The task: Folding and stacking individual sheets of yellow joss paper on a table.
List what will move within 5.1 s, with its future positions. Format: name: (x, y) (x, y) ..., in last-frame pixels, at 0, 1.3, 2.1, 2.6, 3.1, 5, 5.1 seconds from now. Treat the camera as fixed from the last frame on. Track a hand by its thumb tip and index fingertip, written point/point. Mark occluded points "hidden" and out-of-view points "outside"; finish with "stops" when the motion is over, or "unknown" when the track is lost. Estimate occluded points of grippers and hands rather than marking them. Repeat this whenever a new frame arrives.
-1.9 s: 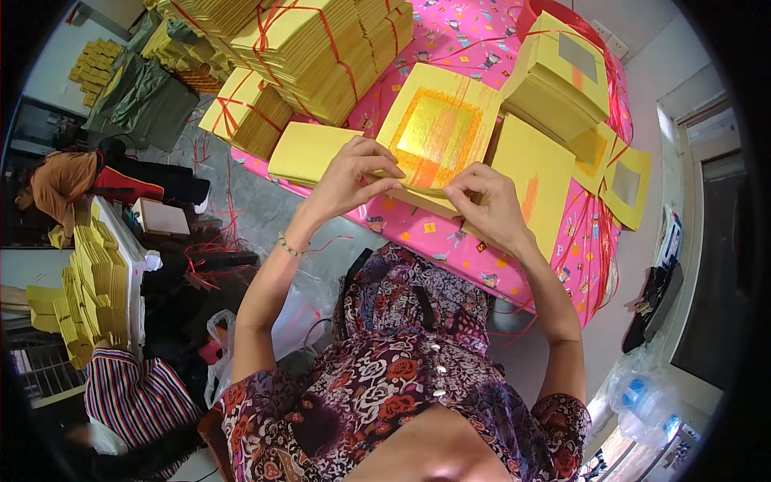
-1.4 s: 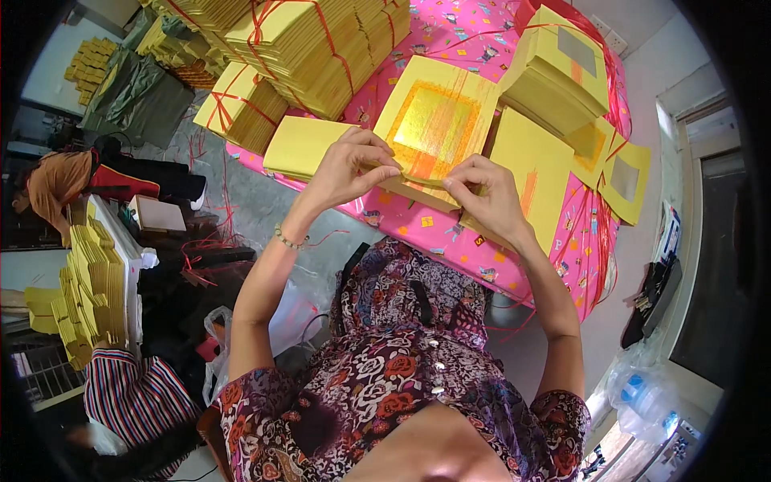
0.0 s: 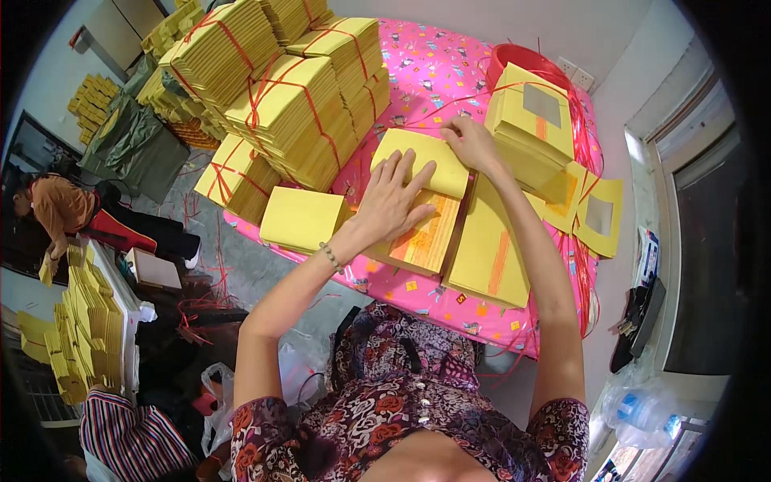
yellow joss paper sheet with gold foil: (422, 163) (428, 163) (429, 164) (427, 160) (429, 161) (326, 198) (321, 201)
left hand: (432, 208)/(431, 163) (434, 211)/(437, 169) (436, 221)/(437, 175) (429, 226)/(431, 177) (425, 227)/(425, 173) (291, 204)/(277, 181) (285, 206)/(271, 185)
right hand: (443, 130)/(445, 128) (425, 137)/(419, 132) (426, 140)/(421, 135) (420, 212)/(431, 167) (427, 229)/(436, 178) (412, 233)/(412, 213) (414, 231)/(414, 212)

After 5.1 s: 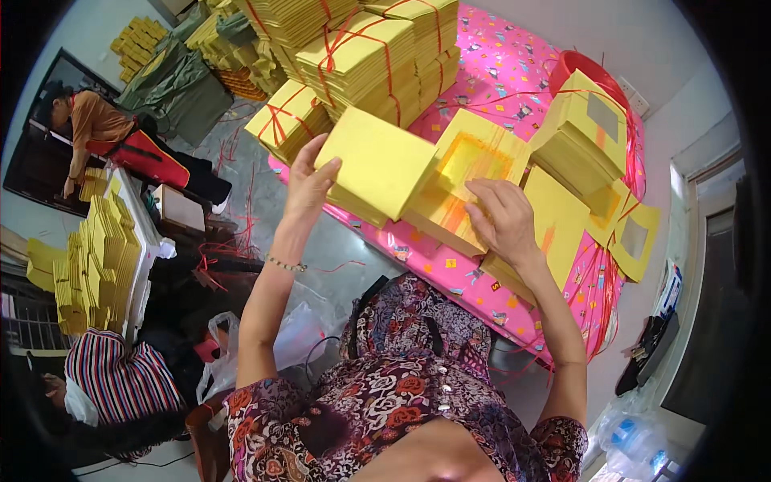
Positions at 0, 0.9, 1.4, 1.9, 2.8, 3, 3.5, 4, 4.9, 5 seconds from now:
yellow joss paper sheet with gold foil: (377, 160) (356, 180) (364, 183) (359, 182) (352, 172) stops
yellow joss paper sheet with gold foil: (472, 169) (472, 169) (472, 169) (472, 169) (476, 172) (476, 171) (476, 171) (476, 172) (481, 145) (485, 145)
left hand: (339, 159)/(327, 136) (328, 180)/(315, 161) (351, 184)/(351, 167) (380, 201)/(372, 172) (421, 219)/(426, 200) (421, 216)/(425, 201) (421, 210)/(426, 201) (424, 206)/(424, 199) (480, 202)/(494, 155) (487, 200)/(501, 151)
right hand: (468, 208)/(472, 189) (475, 206)/(476, 194) (475, 206)/(476, 195) (472, 228)/(479, 210) (475, 229)/(474, 228) (474, 228)/(472, 228) (474, 227)/(473, 225) (471, 230)/(475, 226) (503, 136)/(509, 136) (507, 132)/(513, 130)

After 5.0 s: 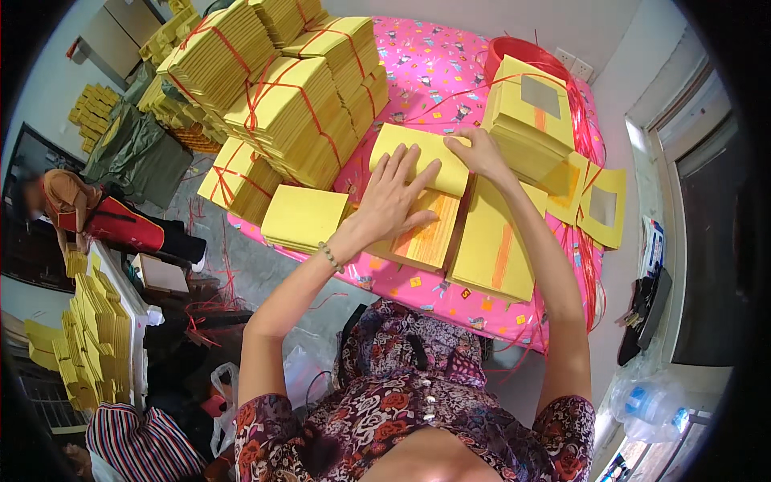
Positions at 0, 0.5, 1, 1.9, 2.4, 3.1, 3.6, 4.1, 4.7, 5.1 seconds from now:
right hand: (444, 139)/(452, 135) (428, 129)/(431, 133) (423, 134)/(422, 134) (420, 135)/(416, 132) (421, 137)/(416, 133) (425, 135)/(417, 132) (429, 134)/(421, 131) (437, 219)/(441, 176) unknown

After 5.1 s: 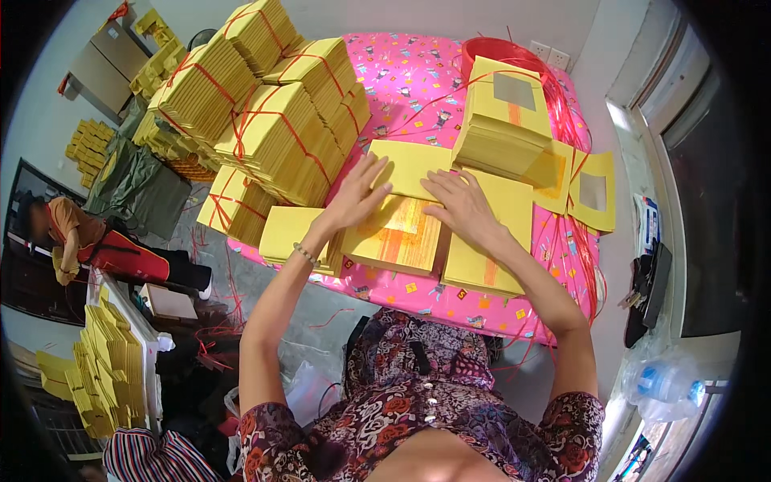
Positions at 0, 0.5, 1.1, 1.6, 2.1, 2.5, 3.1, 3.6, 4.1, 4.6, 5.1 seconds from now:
yellow joss paper sheet with gold foil: (408, 167) (406, 163) (409, 178) (398, 193) (305, 217) (295, 222) (305, 236) (304, 239) (306, 239) stops
left hand: (390, 192)/(384, 159) (376, 168)/(365, 159) (373, 201)/(374, 188) (364, 220)/(358, 201) (274, 236)/(268, 217) (269, 236)/(263, 221) (282, 245)/(274, 230) (285, 249)/(274, 233) (289, 248)/(285, 228) (314, 250)/(303, 225) (303, 241)/(295, 219)
right hand: (427, 210)/(426, 180) (431, 197)/(433, 181) (446, 205)/(458, 174) (439, 219)/(450, 191) (346, 197)/(365, 171) (319, 208)/(325, 192) (328, 227)/(331, 206) (328, 226)/(326, 207) (327, 248)/(327, 239) (353, 231)/(348, 221) (418, 272)/(419, 249)

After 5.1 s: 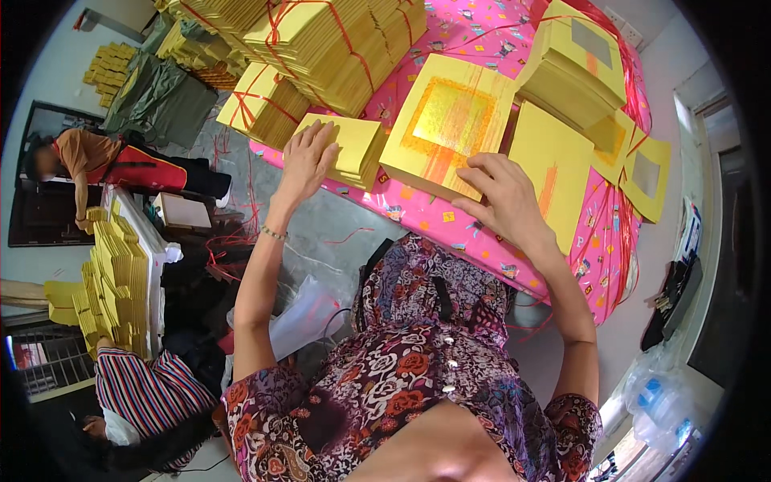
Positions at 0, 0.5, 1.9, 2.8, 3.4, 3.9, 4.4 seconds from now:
yellow joss paper sheet with gold foil: (343, 143) (340, 137) (327, 134) stops
yellow joss paper sheet with gold foil: (451, 120) (451, 120) (454, 116) (460, 84) stops
left hand: (334, 147)/(328, 124) (349, 135)/(352, 116) (413, 159)/(416, 152) (461, 155)/(469, 103) (479, 140)/(475, 88) unknown
right hand: (461, 200)/(468, 175) (459, 192)/(467, 182) (463, 173)/(468, 178) (492, 73)/(496, 79) (476, 58)/(479, 62) (469, 62)/(467, 61) (464, 66)/(460, 65)

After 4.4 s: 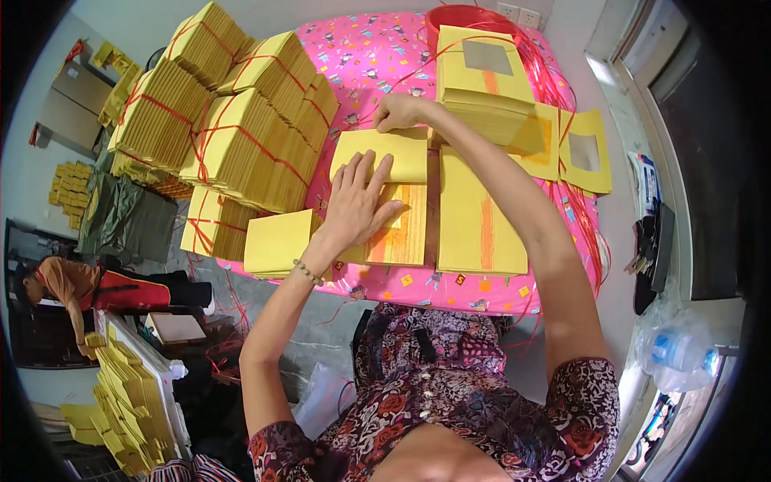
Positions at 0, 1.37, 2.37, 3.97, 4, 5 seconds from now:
yellow joss paper sheet with gold foil: (383, 157) (380, 158) (384, 157) (382, 152) (381, 153) (276, 233)
right hand: (380, 132)/(377, 131) (379, 135)/(374, 131) (407, 224)/(398, 175) (419, 191)/(421, 162) (422, 187)/(427, 152) (297, 225)/(308, 183)

